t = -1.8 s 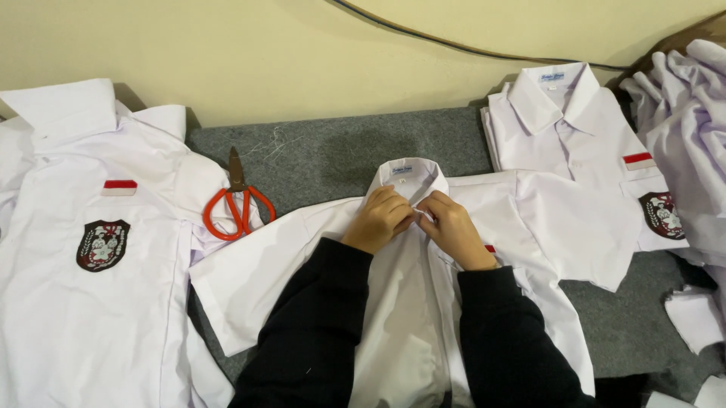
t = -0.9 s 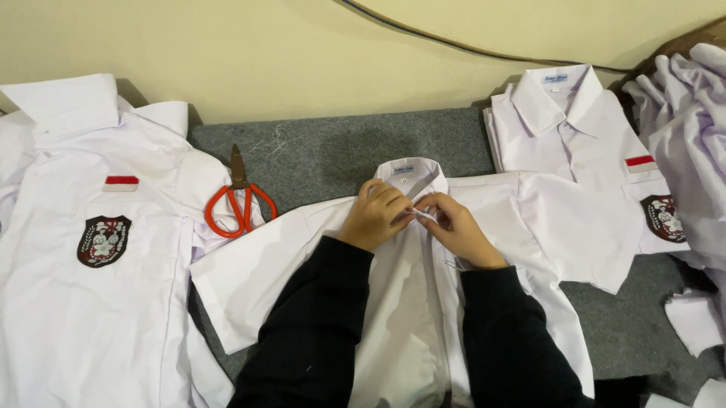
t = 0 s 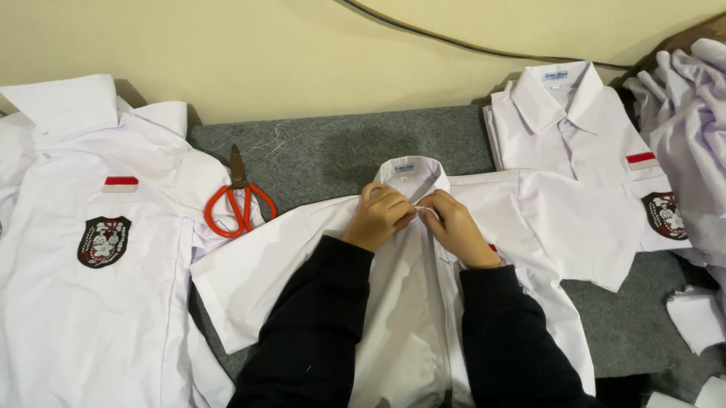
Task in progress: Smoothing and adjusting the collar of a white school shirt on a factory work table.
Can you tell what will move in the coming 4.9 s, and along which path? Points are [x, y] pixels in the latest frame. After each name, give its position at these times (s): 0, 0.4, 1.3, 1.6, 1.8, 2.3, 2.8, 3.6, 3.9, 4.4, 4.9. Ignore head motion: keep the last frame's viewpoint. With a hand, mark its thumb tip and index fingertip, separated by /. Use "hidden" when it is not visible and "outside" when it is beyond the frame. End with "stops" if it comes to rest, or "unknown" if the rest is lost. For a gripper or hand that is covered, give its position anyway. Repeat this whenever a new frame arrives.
left hand: [414, 209]/[409, 213] [416, 212]/[408, 216] [419, 217]/[408, 215] [419, 219]/[407, 211] [416, 227]/[405, 209] [415, 217]/[407, 215] [418, 218]/[408, 216] [419, 222]/[409, 217] [420, 220]/[409, 214] [415, 217]/[405, 208] [416, 206]/[416, 206]
right hand: [421, 209]/[417, 207] [419, 211]/[420, 211] [422, 214]/[417, 210] [418, 216]/[417, 214] [416, 225]/[416, 215] [422, 210]/[420, 210] [420, 215]/[421, 211] [420, 219]/[417, 214] [416, 222]/[416, 216] [411, 227]/[415, 217] [419, 217]/[419, 209]

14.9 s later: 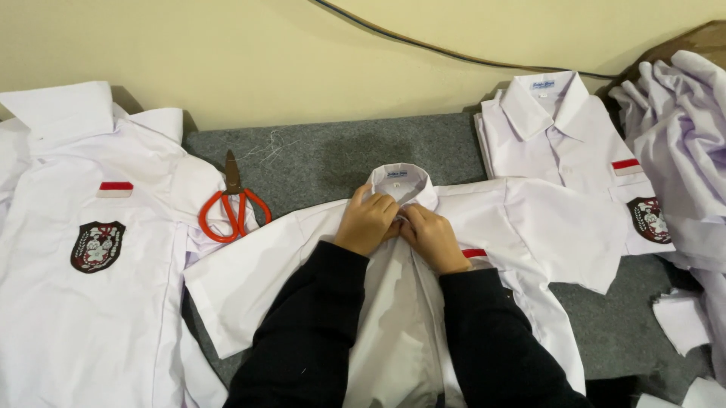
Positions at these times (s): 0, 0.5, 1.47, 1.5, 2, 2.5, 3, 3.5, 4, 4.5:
white short-sleeved school shirt: [404, 288] [402, 289] [404, 290] [405, 290] [405, 287] [411, 294] [419, 294] stops
left hand: [403, 217]/[391, 214] [405, 218]/[394, 214] [404, 216]/[412, 207] [403, 214]/[413, 204] [416, 214]/[406, 215] [408, 221]/[402, 219] [403, 224]/[401, 219] [413, 218]/[403, 222] [404, 214]/[402, 214] [413, 221]/[409, 217]
right hand: [400, 220]/[403, 217] [406, 217]/[407, 218] [413, 215]/[416, 215] [414, 215]/[416, 215] [412, 227]/[412, 222] [425, 226]/[408, 223] [416, 216]/[411, 210] [415, 212]/[416, 217] [415, 207]/[419, 202] [421, 211]/[418, 206]

